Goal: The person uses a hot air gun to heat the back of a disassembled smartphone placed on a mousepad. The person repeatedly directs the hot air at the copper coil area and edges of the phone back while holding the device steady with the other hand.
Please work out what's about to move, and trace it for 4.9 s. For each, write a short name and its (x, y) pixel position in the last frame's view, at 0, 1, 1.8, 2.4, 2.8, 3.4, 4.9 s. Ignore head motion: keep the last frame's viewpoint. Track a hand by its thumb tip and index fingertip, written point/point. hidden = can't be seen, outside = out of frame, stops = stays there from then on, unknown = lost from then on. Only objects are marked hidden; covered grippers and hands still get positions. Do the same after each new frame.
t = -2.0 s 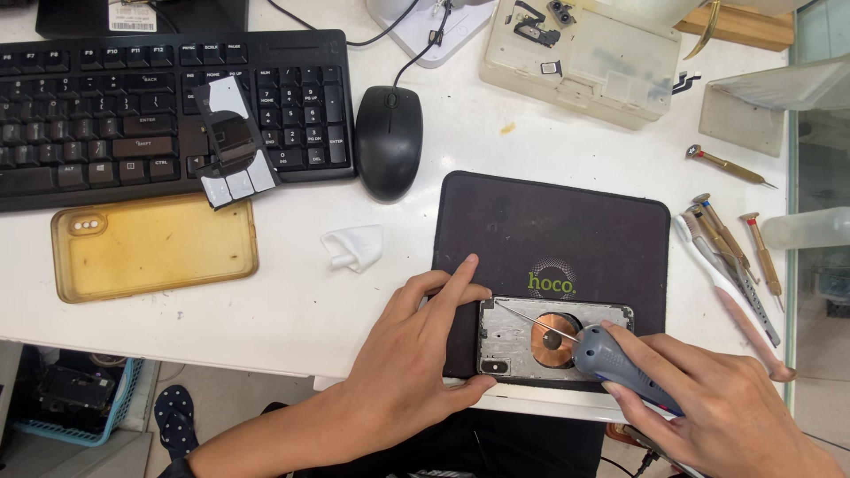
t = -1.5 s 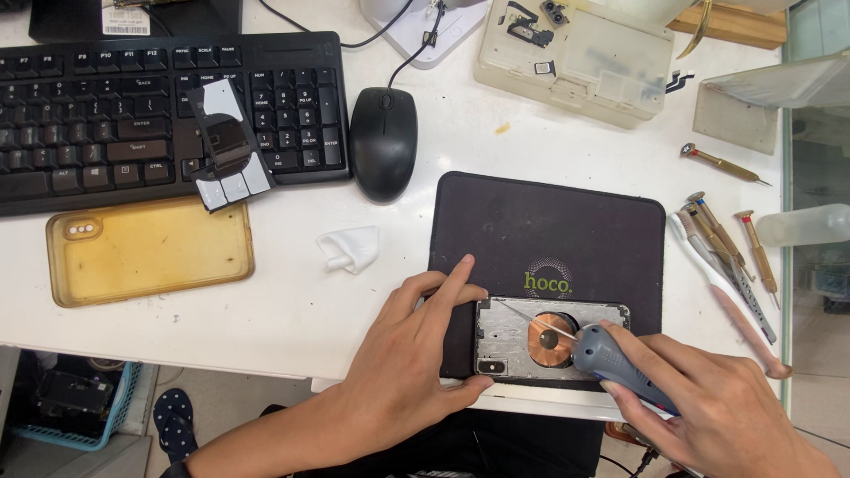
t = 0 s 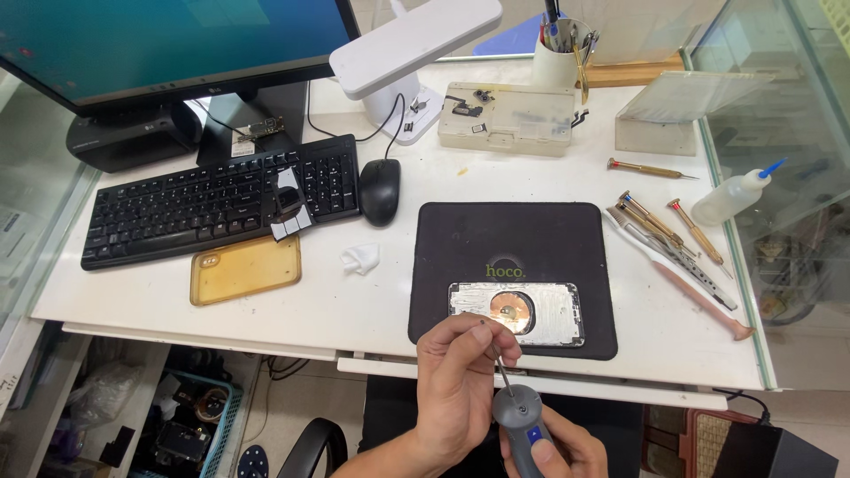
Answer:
gray electric rotary tool with metal rod: (523, 425) (565, 410) (585, 361) (583, 367) (581, 372) (576, 388) (585, 384)
smartphone with exposed copper coil: (514, 313) (514, 313) (526, 325) stops
left hand: (482, 331)/(495, 333) (379, 271)/(383, 254) (466, 352)/(450, 268) (467, 347)/(451, 266) (470, 351)/(452, 269) stops
right hand: (545, 433)/(516, 405) (567, 414)/(562, 379) (590, 388)/(584, 333) (590, 394)/(583, 341) (590, 399)/(584, 345) (589, 414)/(575, 355) (600, 414)/(583, 356)

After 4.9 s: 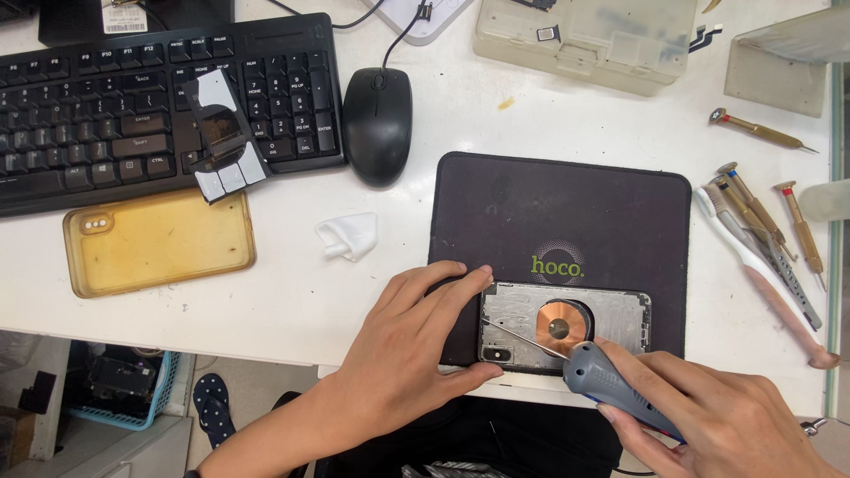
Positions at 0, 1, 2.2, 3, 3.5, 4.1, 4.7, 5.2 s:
gray electric rotary tool with metal rod: (608, 382) (613, 386) (615, 395) (614, 402) (658, 428) (643, 429) stops
right hand: (623, 419)/(610, 349) (626, 422)/(614, 353) (630, 436)/(612, 360) (633, 440)/(612, 367) (662, 455)/(660, 386) (659, 464)/(654, 397) (651, 468)/(648, 403) (653, 467)/(648, 403)

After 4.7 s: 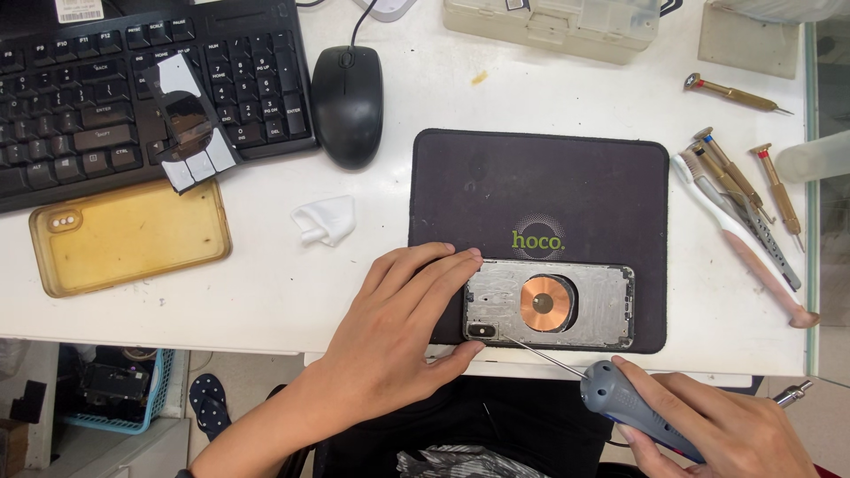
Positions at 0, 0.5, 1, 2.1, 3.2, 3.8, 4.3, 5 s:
gray electric rotary tool with metal rod: (626, 404) (626, 405) (621, 402) (600, 411) (603, 409) (599, 406) (593, 407) (579, 408)
right hand: (639, 436)/(634, 374) (640, 435)/(635, 373) (626, 427)/(634, 365) (603, 433)/(617, 374) (605, 430)/(627, 374) (603, 432)/(620, 373) (596, 431)/(613, 371) (582, 434)/(598, 372)

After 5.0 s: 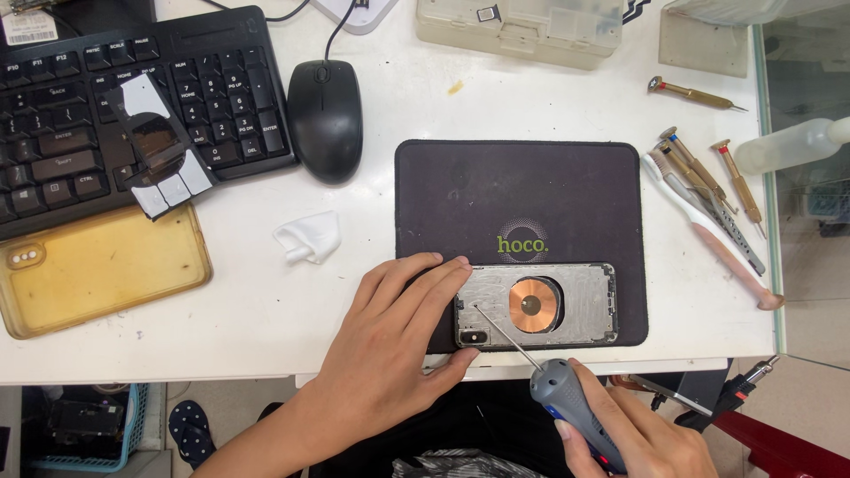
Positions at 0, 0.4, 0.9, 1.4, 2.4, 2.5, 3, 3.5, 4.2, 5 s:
right hand: (574, 429)/(584, 368) (568, 429)/(577, 361) (574, 426)/(585, 362) (567, 424)/(580, 358) (572, 420)/(584, 359) (569, 420)/(581, 357) (571, 420)/(582, 357) (565, 421)/(578, 354) (563, 418)/(574, 351) (559, 417)/(573, 351)

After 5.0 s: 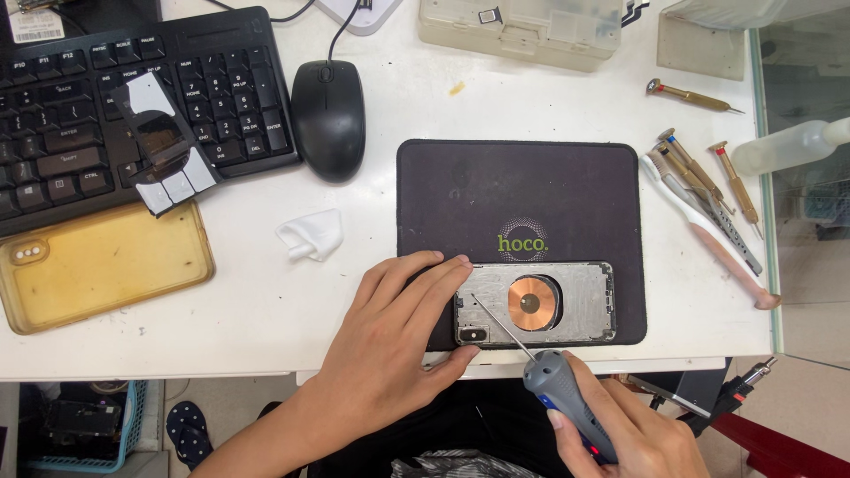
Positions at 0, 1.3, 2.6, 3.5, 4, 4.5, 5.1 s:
gray electric rotary tool with metal rod: (562, 396) (560, 388) (568, 388) (559, 394) (558, 381) (552, 381) (548, 381)
smartphone with exposed copper coil: (534, 304) (535, 304) (534, 306) (533, 290) stops
right hand: (559, 415)/(573, 349) (556, 410)/(568, 349) (562, 410)/(576, 349) (549, 408)/(572, 348) (549, 395)/(579, 336) (543, 396)/(567, 336) (540, 399)/(564, 339)

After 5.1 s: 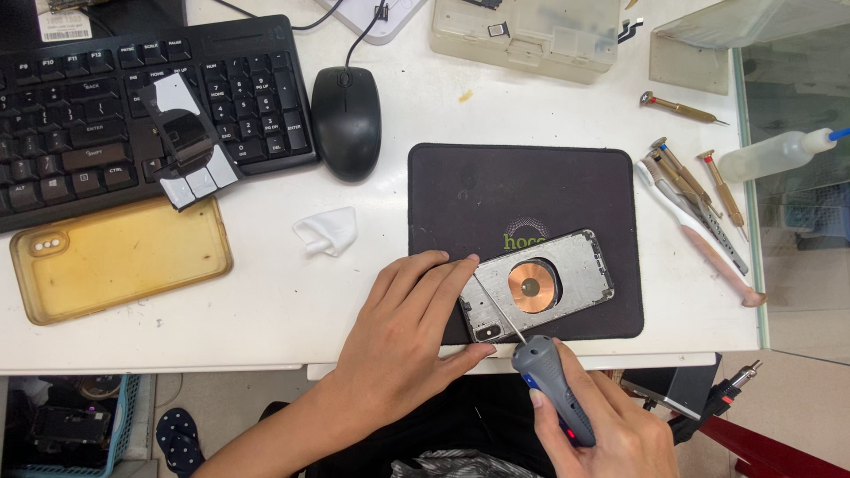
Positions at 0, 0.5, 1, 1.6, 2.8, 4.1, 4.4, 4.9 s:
gray electric rotary tool with metal rod: (549, 380) (547, 384) (548, 376) (543, 380) (557, 373) (525, 418) (512, 399) (507, 386)
smartphone with exposed copper coil: (535, 285) (535, 286) (535, 286) (533, 285) (539, 298) (538, 307) stops
left hand: (489, 357)/(468, 260) (487, 358)/(469, 261) (487, 358)/(468, 261) (488, 356)/(467, 259) (478, 354)/(467, 253) (550, 365)/(560, 371) (533, 339)/(545, 343) (368, 299)/(381, 280)
right hand: (541, 397)/(563, 339) (538, 399)/(557, 340) (539, 394)/(560, 333) (537, 397)/(554, 341) (551, 391)/(568, 337) (558, 432)/(500, 394) (541, 422)/(499, 386) (526, 399)/(498, 373)

